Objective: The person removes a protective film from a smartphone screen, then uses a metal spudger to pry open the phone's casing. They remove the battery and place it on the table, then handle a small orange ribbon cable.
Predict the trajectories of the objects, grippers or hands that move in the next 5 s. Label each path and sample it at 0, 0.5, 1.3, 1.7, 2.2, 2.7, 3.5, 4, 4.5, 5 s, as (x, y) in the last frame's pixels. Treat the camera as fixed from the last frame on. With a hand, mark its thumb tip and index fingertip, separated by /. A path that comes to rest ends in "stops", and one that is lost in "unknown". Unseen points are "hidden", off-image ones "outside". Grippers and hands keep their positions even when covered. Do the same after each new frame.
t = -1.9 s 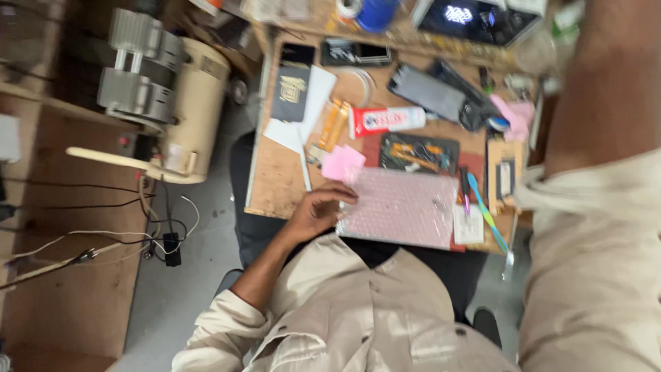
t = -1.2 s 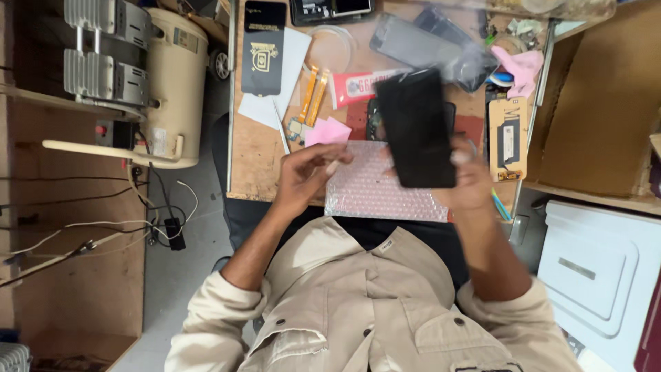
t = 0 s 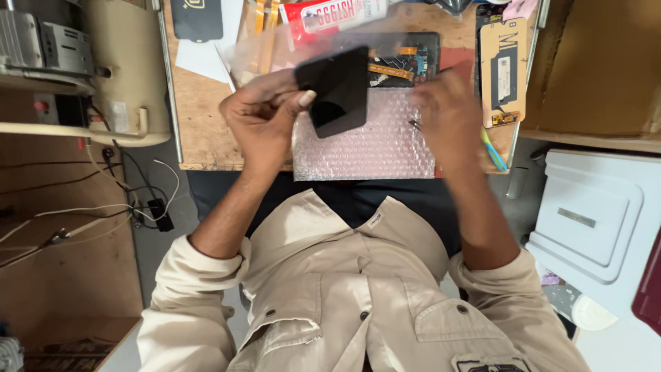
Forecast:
black smartphone screen assembly: (336, 91) (377, 112) (377, 111) (374, 107) (377, 107) (375, 109) (378, 110) (381, 121) (378, 116) (376, 112)
translucent plastic film: (284, 43) (385, 97) (379, 97) (368, 118) (373, 123) (369, 126) (374, 120) (378, 121) (373, 122) (371, 130)
left hand: (307, 94)/(297, 78) (344, 118)/(341, 95) (338, 107)/(333, 97) (324, 115)/(329, 110) (328, 115)/(329, 110) (329, 114)/(329, 117) (330, 114)/(336, 114) (342, 120)/(343, 118) (330, 119)/(315, 133) (337, 117)/(331, 121)
right hand: (415, 97)/(417, 96) (413, 103)/(427, 84) (412, 109)/(419, 103) (421, 105)/(423, 95) (423, 108)/(421, 105) (419, 108)/(421, 104) (412, 113)/(420, 110) (414, 110)/(420, 108) (423, 112)/(416, 100) (416, 111)/(421, 105)

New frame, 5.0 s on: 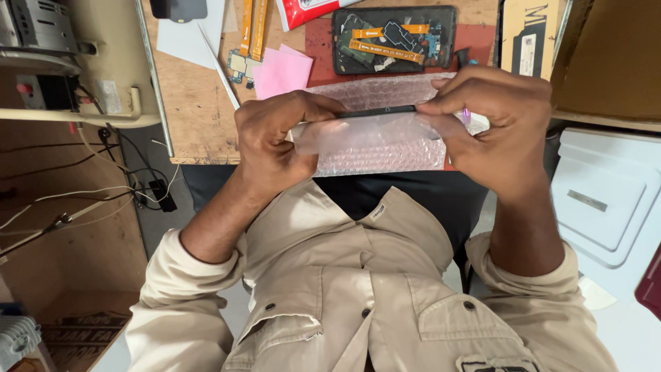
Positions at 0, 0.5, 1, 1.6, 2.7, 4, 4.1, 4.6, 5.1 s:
translucent plastic film: (372, 132) (373, 128) (380, 116) (379, 114) (370, 132) (372, 133) (373, 132) (370, 116) (380, 118)
left hand: (333, 119)/(326, 123) (327, 123)/(329, 130) (330, 114)/(330, 121) (328, 102)/(319, 115) (319, 119)/(324, 116) (327, 133)/(325, 127) (334, 123)/(324, 126) (308, 131)/(330, 123) (337, 114)/(333, 117)
right hand: (424, 108)/(430, 102) (432, 108)/(427, 97) (442, 112)/(431, 101) (414, 103)/(421, 98) (435, 114)/(424, 107) (435, 117)/(435, 106) (436, 117)/(432, 109) (429, 109)/(432, 102) (432, 109)/(430, 103)

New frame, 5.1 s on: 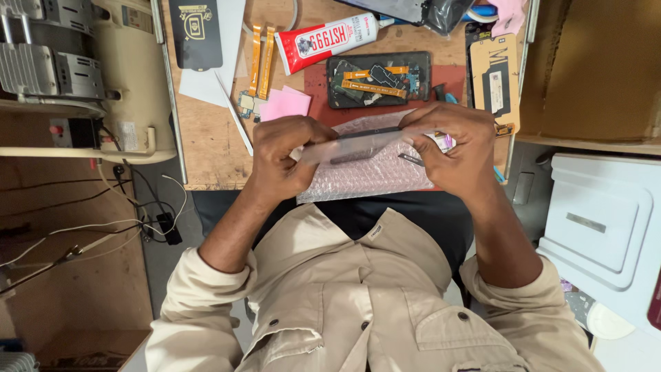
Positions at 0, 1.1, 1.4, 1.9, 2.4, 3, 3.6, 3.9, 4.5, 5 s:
black smartphone screen assembly: (367, 139) (362, 121) (362, 118) (366, 117) (367, 120) (368, 120) (369, 120) (367, 120) (373, 129) (371, 133)
translucent plastic film: (367, 145) (375, 69) (394, 72) (397, 66) (423, 93) (425, 79) (430, 93) (426, 83) (429, 109) (435, 98)
left hand: (329, 142)/(326, 144) (329, 132)/(392, 110) (329, 127)/(390, 109) (326, 105)/(390, 103) (325, 105)/(389, 103) (323, 95)/(392, 99) (325, 99)/(393, 103) (325, 105)/(392, 102) (330, 108)/(363, 96) (332, 113)/(366, 103)
right hand: (411, 136)/(408, 131) (402, 102)/(394, 100) (402, 111)/(399, 104) (405, 100)/(425, 41) (426, 129)/(435, 68) (410, 91)/(417, 90) (413, 98)/(418, 97) (412, 87)/(419, 85) (411, 113)/(416, 113) (412, 98)/(420, 98)

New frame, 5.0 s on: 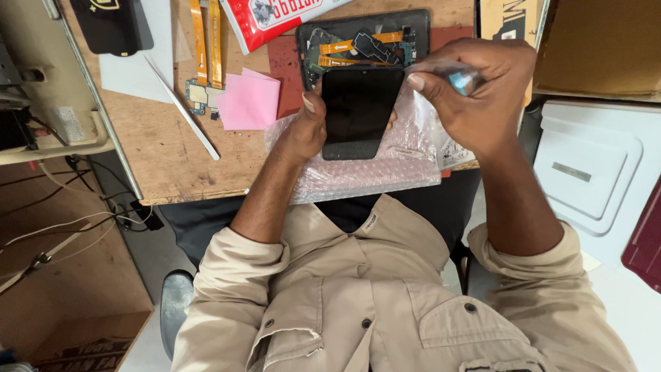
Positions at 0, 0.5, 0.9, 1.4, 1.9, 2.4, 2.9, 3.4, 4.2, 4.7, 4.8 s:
black smartphone screen assembly: (359, 112) (364, 112) (361, 116) (379, 128) (388, 145) (387, 152) (391, 161) (390, 153) (390, 149) (387, 146) (387, 145)
translucent plastic film: (442, 72) (445, 70) (444, 80) (452, 128) (465, 157) (467, 172) (469, 181) (464, 168) (469, 166) (457, 169) (455, 167)
left hand: (309, 93)/(350, 71) (318, 101)/(348, 75) (311, 111)/(357, 74) (326, 158)/(386, 130) (339, 130)/(407, 146) (337, 142)/(406, 153) (343, 153)/(409, 160) (343, 139)/(402, 154) (350, 136)/(405, 151) stops
right hand: (411, 74)/(421, 72) (412, 72)/(422, 69) (412, 84)/(418, 81) (424, 122)/(433, 120) (428, 150)/(445, 136) (427, 164)/(446, 142) (432, 174)/(447, 152) (445, 157)/(444, 139) (441, 146)/(450, 139) (430, 154)/(436, 135) (422, 153)/(431, 132)

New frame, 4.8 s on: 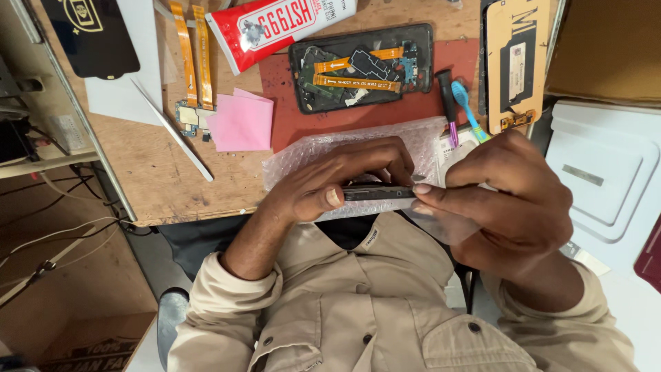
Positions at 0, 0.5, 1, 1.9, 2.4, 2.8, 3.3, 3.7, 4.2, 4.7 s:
black smartphone screen assembly: (378, 192) (378, 192) (382, 184) (375, 180) (383, 200) (382, 203) (381, 197) (377, 179) (368, 167) (385, 193)
translucent plastic film: (450, 221) (449, 212) (462, 201) (455, 192) (461, 226) (463, 234) (456, 221) (455, 183) (450, 144) (466, 211)
left hand: (331, 197)/(400, 187) (330, 197)/(401, 187) (327, 184)/(396, 180) (317, 182)/(388, 180) (330, 202)/(396, 185) (336, 205)/(404, 182) (335, 198)/(404, 175) (326, 178)/(394, 180) (325, 156)/(387, 172) (339, 190)/(400, 188)
right hand: (416, 201)/(425, 184) (415, 197)/(430, 180) (421, 178)/(444, 179) (423, 178)/(434, 171) (423, 207)/(445, 188) (421, 227)/(441, 198) (422, 207)/(436, 186) (426, 177)/(430, 168) (412, 162)/(429, 148) (430, 202)/(447, 188)

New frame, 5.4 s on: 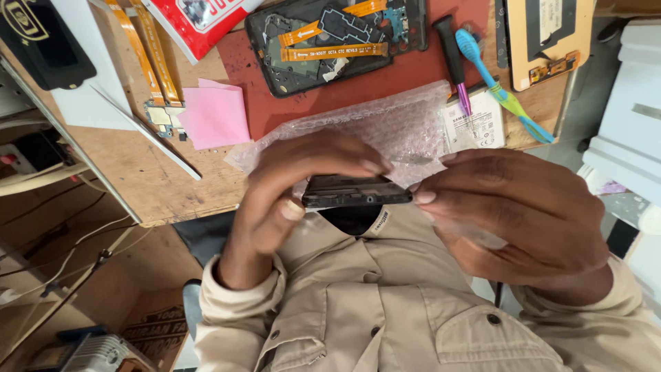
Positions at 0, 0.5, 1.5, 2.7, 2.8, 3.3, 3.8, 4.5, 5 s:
black smartphone screen assembly: (354, 192) (371, 192) (348, 197) (340, 203) (339, 201) (335, 192) (335, 192) (339, 198) (353, 187)
translucent plastic film: (470, 231) (456, 212) (446, 235) (430, 268) (436, 252) (418, 251) (414, 249) (415, 265) (422, 221)
left hand: (296, 210)/(360, 171) (385, 209)/(365, 212) (384, 187)/(349, 227) (382, 193)/(349, 245) (382, 207)/(346, 244) (379, 218)/(319, 223) (379, 216)/(311, 225) (375, 229)/(319, 246) (387, 183)/(361, 204)
right hand: (429, 204)/(435, 193) (423, 183)/(423, 182) (417, 214)/(413, 195) (395, 249)/(392, 227) (393, 231)/(395, 223) (389, 230)/(389, 208) (380, 233)/(391, 217) (390, 246)/(399, 225) (401, 211)/(407, 193)

